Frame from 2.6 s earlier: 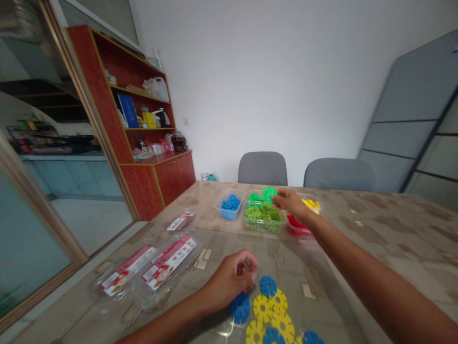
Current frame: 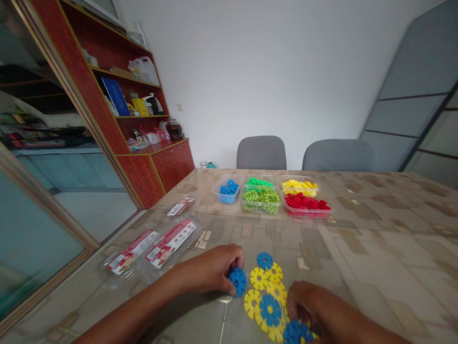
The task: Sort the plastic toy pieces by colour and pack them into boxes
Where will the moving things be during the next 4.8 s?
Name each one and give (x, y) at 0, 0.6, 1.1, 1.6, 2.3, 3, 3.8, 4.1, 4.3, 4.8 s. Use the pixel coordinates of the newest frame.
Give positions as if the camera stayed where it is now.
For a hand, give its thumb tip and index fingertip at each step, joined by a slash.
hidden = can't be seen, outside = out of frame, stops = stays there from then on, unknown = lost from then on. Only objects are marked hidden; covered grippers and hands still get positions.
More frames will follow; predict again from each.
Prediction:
bunch of blue snowflake toy pieces: (238, 281) (263, 300) (263, 303) (249, 255) (258, 264) (259, 256) (243, 229) (221, 181) hidden hidden
left hand: (232, 298)/(238, 273) (262, 316)/(273, 292) (269, 333)/(269, 300) (248, 264)/(249, 258) (249, 274)/(251, 265) (255, 269)/(250, 256) (246, 237)/(243, 226) (227, 175)/(226, 177) unknown
right hand: outside/(295, 322) (291, 294)/(289, 294) (295, 278)/(295, 280) (277, 253)/(279, 255) (272, 269)/(269, 258) (258, 246)/(265, 249) (266, 235)/(266, 236) (263, 242)/(265, 242) (265, 243)/(266, 243) (298, 278)/(293, 277)

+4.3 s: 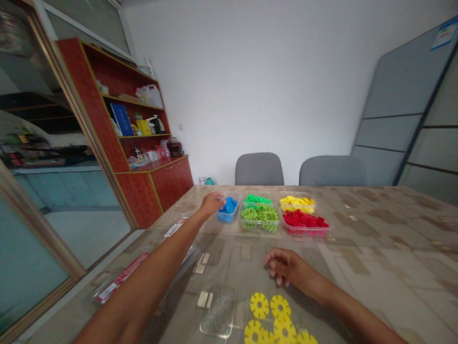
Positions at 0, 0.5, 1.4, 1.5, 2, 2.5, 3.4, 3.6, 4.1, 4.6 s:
bunch of yellow snowflake toy pieces: (276, 323) (276, 323) (281, 341) (281, 341) (281, 343) (274, 335) (271, 338) (274, 333) (272, 342) (270, 326)
right hand: (266, 265)/(267, 265) (302, 305)/(296, 304) outside outside outside (302, 338)/(280, 307) (301, 342)/(285, 317) outside/(291, 325) outside outside/(276, 324)

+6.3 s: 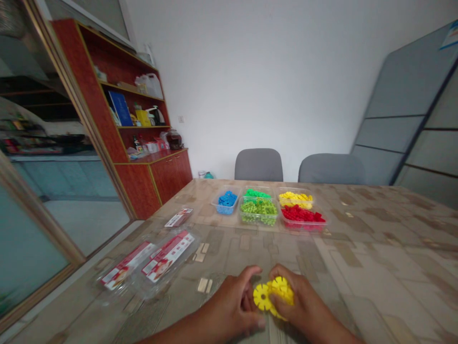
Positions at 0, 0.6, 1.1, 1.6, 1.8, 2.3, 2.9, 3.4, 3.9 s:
bunch of yellow snowflake toy pieces: (274, 296) (307, 195) hidden hidden hidden hidden hidden hidden hidden
clear box of blue pieces: (227, 203) (227, 203) (227, 203) (227, 203) (227, 203) (227, 203) (228, 201) (225, 201) (259, 268)
left hand: (263, 329)/(262, 272) (265, 309)/(265, 287) unknown
right hand: (270, 295)/(273, 294) (301, 190)/(304, 196) (308, 193)/(306, 194) (286, 256)/(285, 265) (285, 254)/(283, 260) (285, 254)/(283, 262) (286, 255)/(281, 261) (286, 255)/(281, 261) (298, 233)/(287, 241)

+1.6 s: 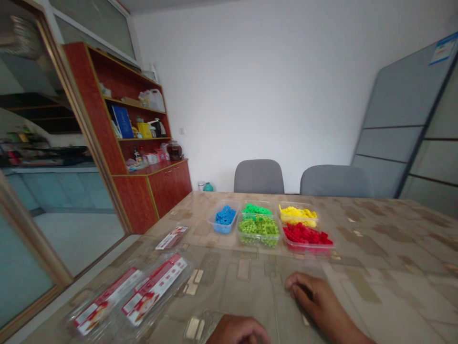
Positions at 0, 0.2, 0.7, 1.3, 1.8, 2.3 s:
clear box of blue pieces: (225, 219) (225, 219) (225, 219) (226, 218) (222, 217) (259, 306)
left hand: outside outside (259, 318)/(260, 311) (223, 220)/(226, 224) (218, 212)/(221, 214) (227, 301)/(217, 312)
right hand: (290, 287)/(290, 298) (290, 284)/(288, 292) (289, 285)/(287, 294) (291, 285)/(286, 293) (291, 285)/(285, 293) (304, 261)/(291, 268)

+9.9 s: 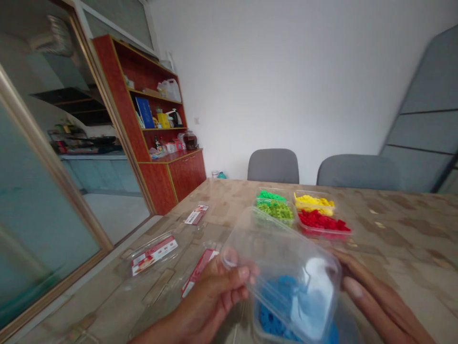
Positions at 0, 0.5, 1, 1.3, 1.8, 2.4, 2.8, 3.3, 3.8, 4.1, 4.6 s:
clear box of blue pieces: (295, 308) (300, 308) (297, 311) (298, 311) (303, 311) stops
plain clear plastic lid: (283, 272) (304, 298) (298, 303) (299, 303) (304, 306) (324, 302) (302, 285) (306, 298) (307, 304) stops
left hand: (251, 271)/(237, 268) (253, 290)/(258, 259) (259, 265)/(265, 261) (259, 262)/(266, 259) (283, 300)/(290, 273) (275, 308)/(291, 296) (263, 256)/(263, 247) (266, 261)/(273, 254) (268, 265)/(275, 262) stops
right hand: (342, 284)/(325, 254) (332, 268)/(321, 265) (328, 272)/(318, 268) (327, 270)/(317, 272) (327, 268)/(320, 276) (348, 260)/(336, 270) (334, 274)/(321, 254) (330, 272)/(320, 268) (332, 274)/(322, 278) (328, 271)/(325, 284) (323, 263)/(329, 284)

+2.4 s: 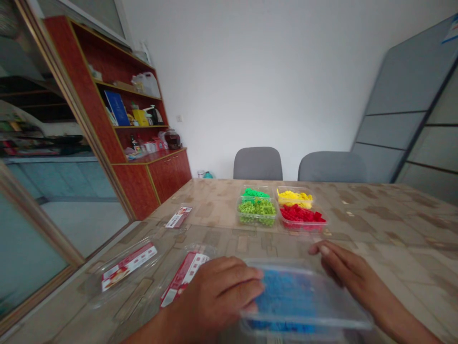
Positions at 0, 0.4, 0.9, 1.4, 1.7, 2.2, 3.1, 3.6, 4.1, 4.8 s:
clear box of blue pieces: (282, 302) (282, 302) (282, 302) (284, 302) (284, 303) (284, 303) (288, 304) (287, 300) (341, 283) (431, 250)
plain clear plastic lid: (301, 291) (281, 277) (286, 290) (287, 295) (287, 296) (287, 295) (288, 296) (285, 293) (336, 276) (427, 244)
left hand: (254, 305)/(270, 290) (244, 254)/(246, 245) (248, 258)/(255, 251) (251, 262)/(258, 258) (254, 263)/(256, 259) (251, 263)/(255, 259) outside/(275, 271) (269, 333)/(272, 267) (334, 320)/(322, 259) (417, 253)/(411, 246)
right hand: (321, 249)/(312, 259) (309, 263)/(299, 245) (307, 261)/(299, 259) (309, 264)/(301, 268) (305, 261)/(303, 273) (301, 254)/(307, 273) (292, 341)/(278, 269) (305, 331)/(276, 268) (359, 310)/(321, 251) (438, 261)/(418, 236)

